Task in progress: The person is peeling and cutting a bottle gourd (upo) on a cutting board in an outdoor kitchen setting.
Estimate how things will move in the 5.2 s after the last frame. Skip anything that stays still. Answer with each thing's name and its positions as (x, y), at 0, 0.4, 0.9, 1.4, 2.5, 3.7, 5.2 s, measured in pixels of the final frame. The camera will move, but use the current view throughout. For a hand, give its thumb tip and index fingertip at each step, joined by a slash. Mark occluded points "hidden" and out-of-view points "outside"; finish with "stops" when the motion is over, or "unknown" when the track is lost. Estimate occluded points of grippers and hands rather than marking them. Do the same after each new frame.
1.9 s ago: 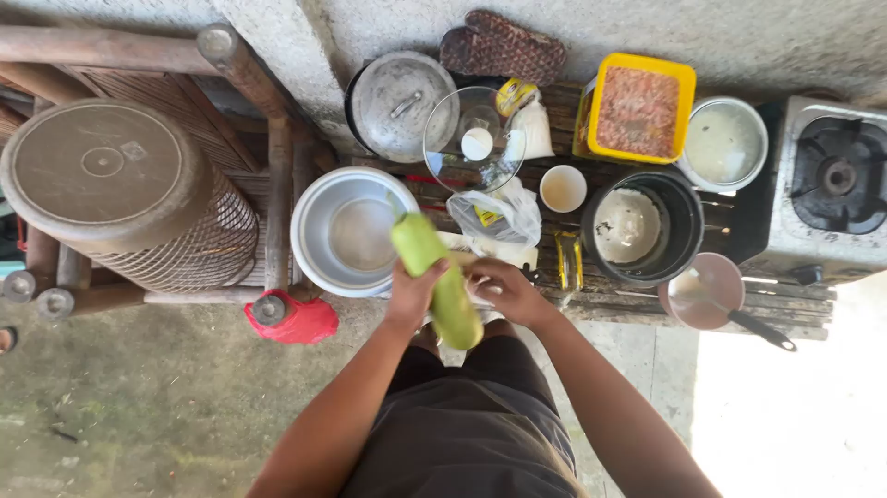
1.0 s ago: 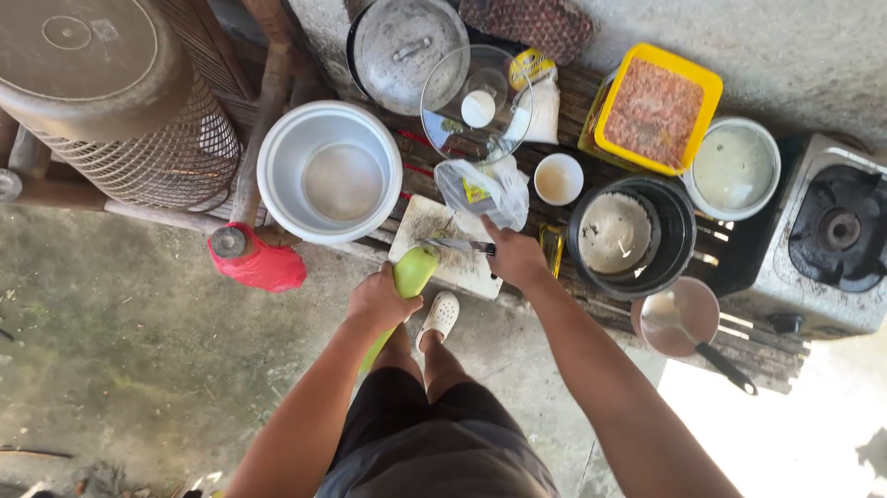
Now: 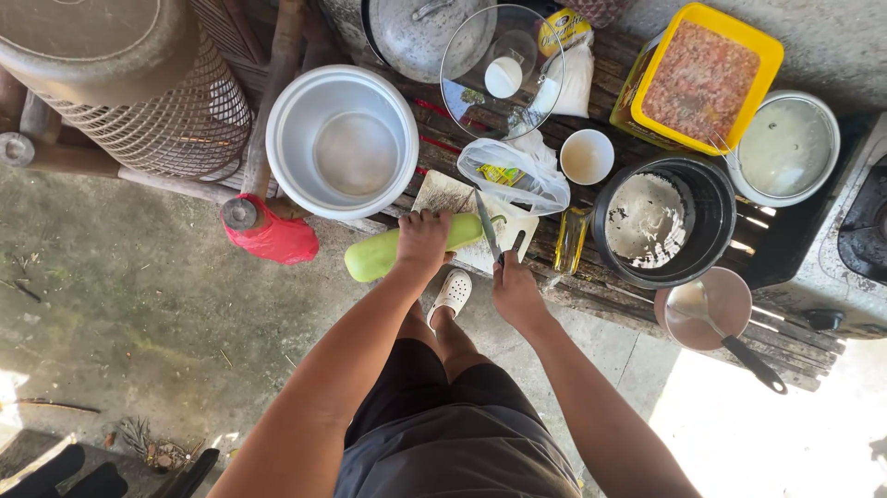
black-handled kitchen knife: (491, 237) (494, 238) (508, 239) (643, 250) (491, 242) (484, 238) (489, 243)
left hand: (449, 258)/(439, 216) (448, 257)/(439, 213) (446, 258)/(440, 217) (446, 257)/(440, 218) (447, 255)/(441, 213) (444, 255)/(445, 219) (369, 244)/(397, 235)
right hand: (497, 265)/(504, 265) (497, 268)/(505, 268) (510, 275)/(509, 276) (639, 254)/(631, 255) (494, 265)/(500, 263) (483, 264)/(488, 261) (470, 235)/(477, 228)

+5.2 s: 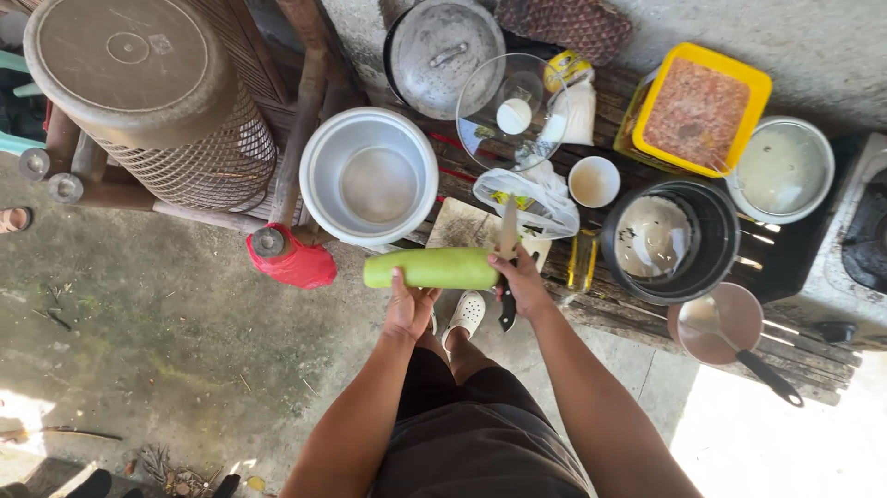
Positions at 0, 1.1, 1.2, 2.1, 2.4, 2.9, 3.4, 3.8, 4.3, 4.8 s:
green bottle gourd: (431, 268) (440, 252) (440, 251) (440, 252) (441, 251) (437, 251) (435, 251) (441, 250) (467, 251) (466, 259)
black-handled kitchen knife: (507, 263) (511, 259) (511, 258) (505, 256) (499, 247) (500, 262) (537, 232) (534, 218) (593, 232) (595, 292)
round gourd end slice: hidden hidden hidden hidden hidden (519, 246) (517, 244) (517, 215) (560, 239) (569, 284)
left hand: (394, 267)/(419, 258) (459, 270)/(466, 222) (457, 267)/(468, 222) (454, 264)/(470, 222) (455, 267)/(470, 222) (458, 268)/(466, 222) (454, 268)/(464, 221) (460, 265)/(467, 219) (488, 268)/(501, 223) (487, 284)/(508, 229)
right hand: (489, 256)/(495, 249) (512, 265)/(517, 269) (510, 268)/(514, 273) (502, 282)/(505, 281) (495, 273)/(499, 271) (493, 283)/(497, 283) (507, 246)/(531, 251) (516, 214)/(531, 216) (557, 236)/(568, 247) (566, 282)/(575, 291)

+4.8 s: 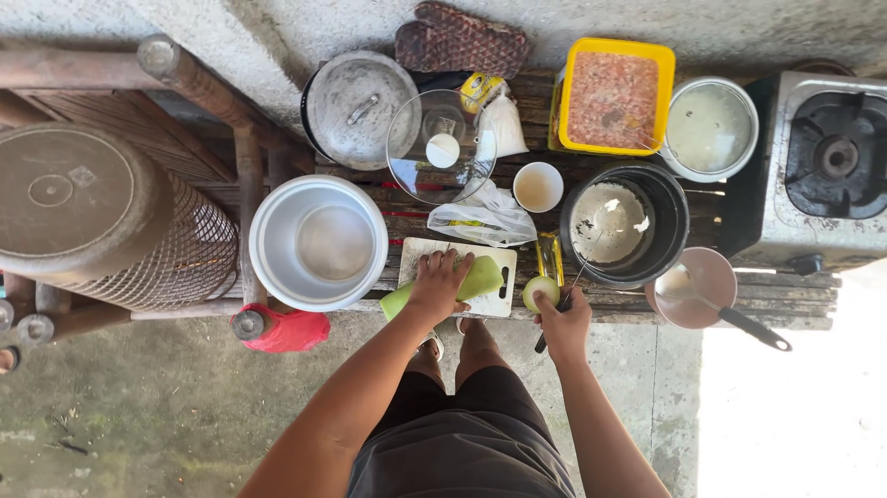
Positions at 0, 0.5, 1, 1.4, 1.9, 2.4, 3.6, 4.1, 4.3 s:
black-handled kitchen knife: (567, 295) (564, 287) (553, 289) (563, 305) (637, 283) (621, 274) (494, 288) (483, 290) (473, 288)
round gourd end slice: (541, 293) (535, 291) (521, 292) (528, 295) (450, 238) hidden (420, 224) stops
left hand: (466, 311)/(470, 253) (461, 317)/(462, 256) (479, 309)/(486, 262) (539, 289)/(542, 287) (453, 245)/(443, 224) (432, 231)/(409, 204) (437, 300)/(412, 267) (431, 284)/(423, 280) (426, 281)/(424, 284)
right hand: (537, 292)/(549, 297) (532, 291)/(542, 296) (518, 293)/(528, 294) (536, 312)/(541, 303) (610, 285)/(605, 282) (607, 292)/(600, 283) (483, 303)/(479, 292) (482, 310)/(491, 315) (473, 310)/(482, 315)

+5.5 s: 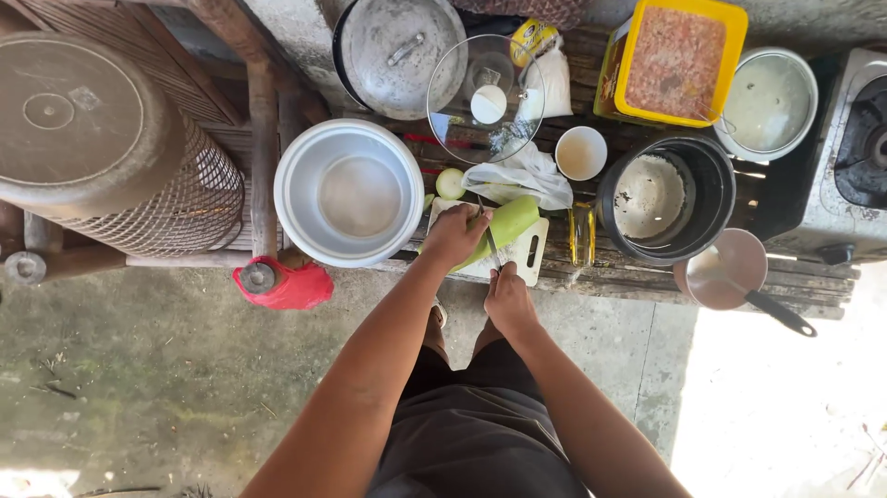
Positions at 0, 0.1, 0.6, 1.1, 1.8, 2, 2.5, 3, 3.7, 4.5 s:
green bottle gourd: (481, 232) (481, 231) (482, 236) (453, 244) (454, 269) (457, 273) (443, 275) (468, 251) (457, 244) (453, 236)
black-handled kitchen knife: (493, 249) (494, 248) (492, 256) (488, 247) (487, 277) (484, 272) (495, 278) (488, 294) (500, 268) (469, 277)
left hand: (490, 215)/(474, 219) (489, 214)/(474, 217) (482, 224)/(461, 191) (472, 268)/(462, 223) (464, 290)/(442, 254) (466, 312)/(447, 281) (441, 265)/(453, 266) (448, 237)/(480, 244) (437, 233)/(467, 230) (426, 227)/(463, 230)
right hand: (493, 274)/(501, 282) (496, 272)/(505, 279) (493, 279)/(504, 282) (495, 269)/(506, 273) (494, 268)/(474, 290) (483, 269)/(472, 274) (487, 292)/(485, 272) (502, 309)/(520, 290) (510, 283)/(534, 266) (480, 289)/(505, 277)

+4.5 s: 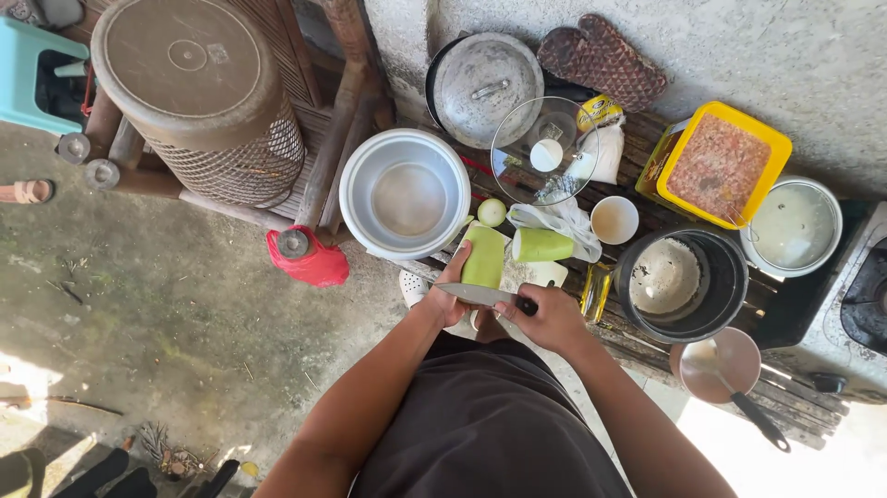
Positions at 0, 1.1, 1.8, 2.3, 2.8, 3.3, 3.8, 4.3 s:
black-handled kitchen knife: (488, 297) (516, 272) (517, 267) (513, 276) (513, 275) (501, 284) (492, 289) (492, 288)
left hand: (463, 244)/(492, 257) (496, 284)/(479, 241) (493, 250)/(488, 238) (493, 248)/(488, 238) (485, 284)/(506, 241) (485, 252)/(485, 239) stops
right hand: (496, 310)/(518, 307) (506, 275)/(504, 282) (516, 285)/(520, 292) (512, 287)/(515, 294) (511, 300)/(517, 303) (494, 317)/(502, 314) (474, 317)/(499, 304) (478, 311)/(494, 304)

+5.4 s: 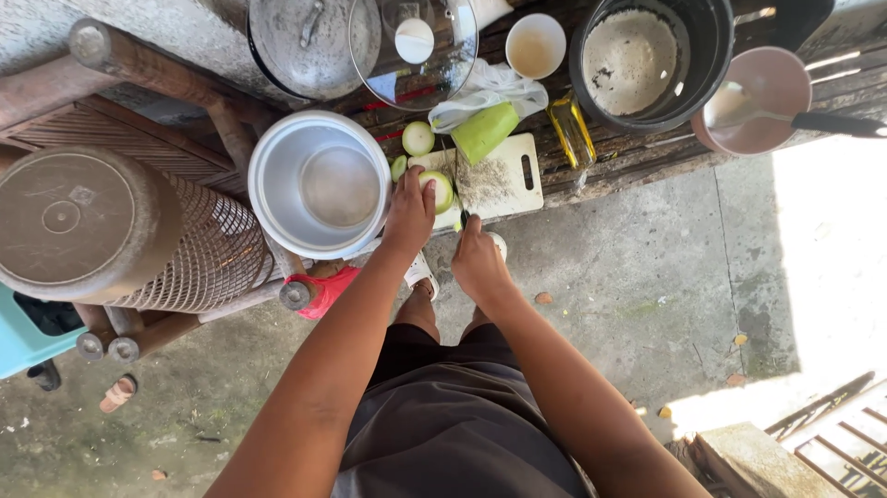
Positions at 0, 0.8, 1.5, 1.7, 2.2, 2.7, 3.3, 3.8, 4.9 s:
green bottle gourd: (434, 192) (433, 192) (435, 191) (434, 191) (436, 195) (435, 191) (435, 190) (434, 186) (461, 215)
black-handled kitchen knife: (462, 205) (459, 202) (466, 214) (460, 197) (456, 187) (452, 177) (451, 175) (452, 174) (492, 190)
left hand: (432, 183)/(422, 168) (431, 182)/(422, 168) (430, 183)/(422, 168) (430, 185)/(422, 170) (444, 205)/(426, 164) (459, 202)/(416, 170) (456, 205)/(416, 172) (457, 199)/(418, 169) (452, 209)/(464, 201)
right hand: (463, 237)/(471, 234) (468, 240)/(477, 234) (474, 248)/(476, 244) (467, 232)/(473, 228) (467, 219)/(472, 214) (477, 210)/(478, 196) (479, 206)/(479, 193) (483, 198)/(479, 182) (494, 188)/(484, 185)

